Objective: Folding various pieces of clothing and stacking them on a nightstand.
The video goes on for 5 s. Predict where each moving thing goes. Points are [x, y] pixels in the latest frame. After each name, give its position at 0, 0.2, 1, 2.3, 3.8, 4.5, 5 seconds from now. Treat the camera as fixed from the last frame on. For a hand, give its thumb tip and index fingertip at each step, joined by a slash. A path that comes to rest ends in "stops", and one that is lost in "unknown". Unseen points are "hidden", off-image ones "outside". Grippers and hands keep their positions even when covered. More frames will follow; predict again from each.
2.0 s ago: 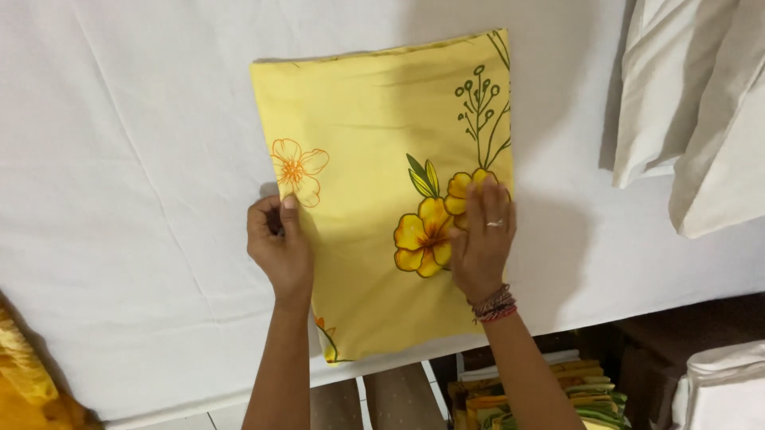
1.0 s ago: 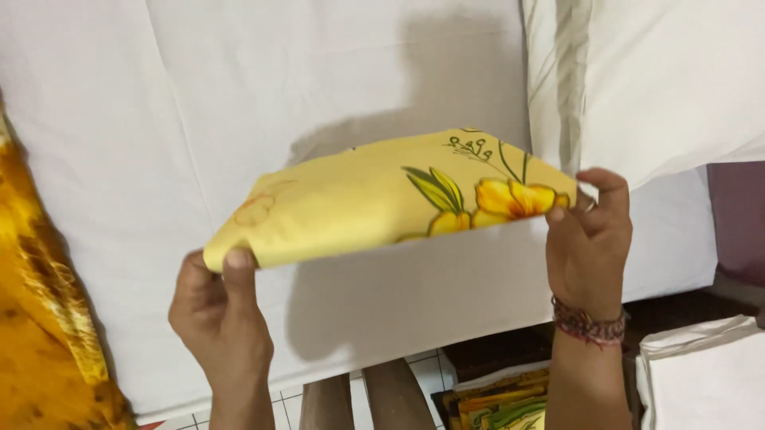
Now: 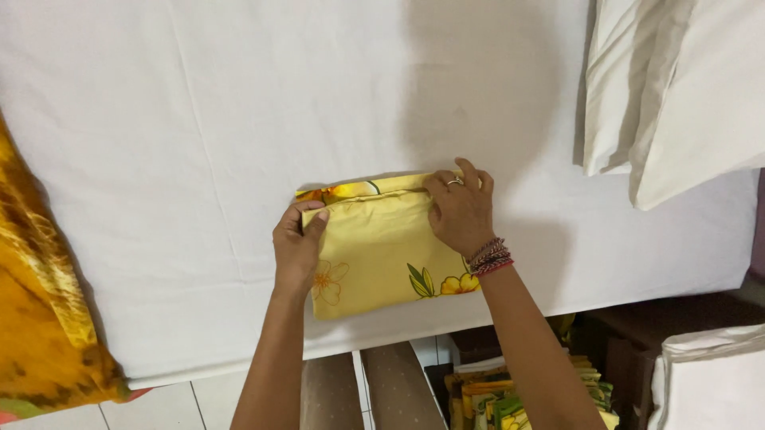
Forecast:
yellow floral cloth: [388, 247] [387, 246] [394, 236] [393, 226] outside stops
left hand: [325, 214]/[323, 212] [339, 262]/[343, 254] [308, 206]/[307, 201] [352, 260]/[324, 231] [557, 425]/[543, 415] outside/[583, 408] outside/[593, 423]
right hand: [437, 202]/[429, 180] [441, 209]/[425, 191] [470, 181]/[473, 186] [445, 227]/[471, 203] outside outside outside

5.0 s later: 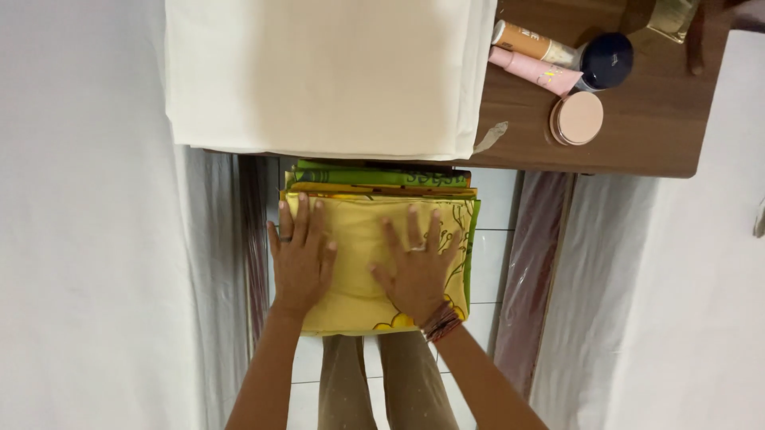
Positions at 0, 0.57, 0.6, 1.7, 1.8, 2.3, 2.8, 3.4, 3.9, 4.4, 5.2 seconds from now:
stack of folded white cloths: [325, 72] [325, 72] [325, 72] [325, 72] [325, 72] [325, 72] [325, 72] [310, 44] [365, 195] [371, 252] [369, 263]
left hand: [337, 240]/[323, 202] [349, 247]/[325, 208] [350, 247]/[325, 208] [336, 265]/[311, 229] [336, 257]/[308, 221] [345, 257]/[316, 217] [269, 175]/[203, 143] [219, 87]/[174, 98] [257, 248]/[237, 224] [284, 293]/[273, 286] [350, 247]/[316, 211]
right hand: [373, 256]/[391, 214] [403, 247]/[426, 217] [405, 248]/[429, 217] [394, 268]/[416, 236] [404, 261]/[429, 230] [401, 254]/[420, 222] [451, 134]/[486, 116] [391, 114]/[414, 93] [471, 249]/[473, 220] [453, 278]/[461, 265] [385, 247]/[423, 216]

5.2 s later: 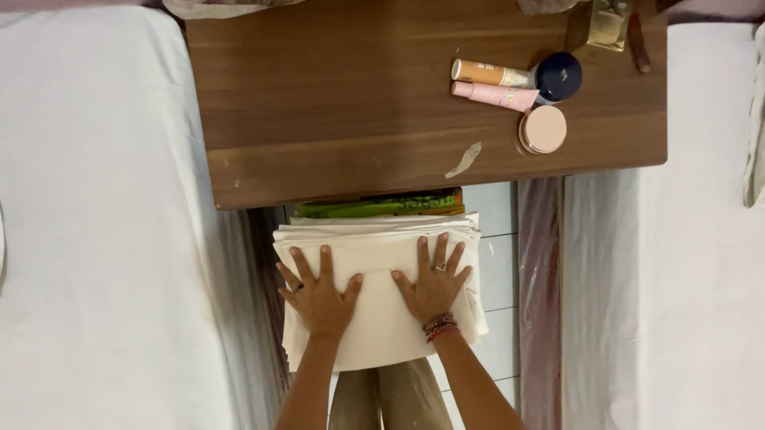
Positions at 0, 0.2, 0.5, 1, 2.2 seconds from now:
left hand: [361, 276]/[326, 247] [359, 275]/[325, 248] [356, 272]/[319, 242] [366, 303]/[337, 268] [395, 406]/[368, 377]
right hand: [393, 272]/[424, 237] [393, 270]/[423, 237] [392, 268]/[418, 235] [369, 306]/[390, 268] [502, 381]/[503, 351]

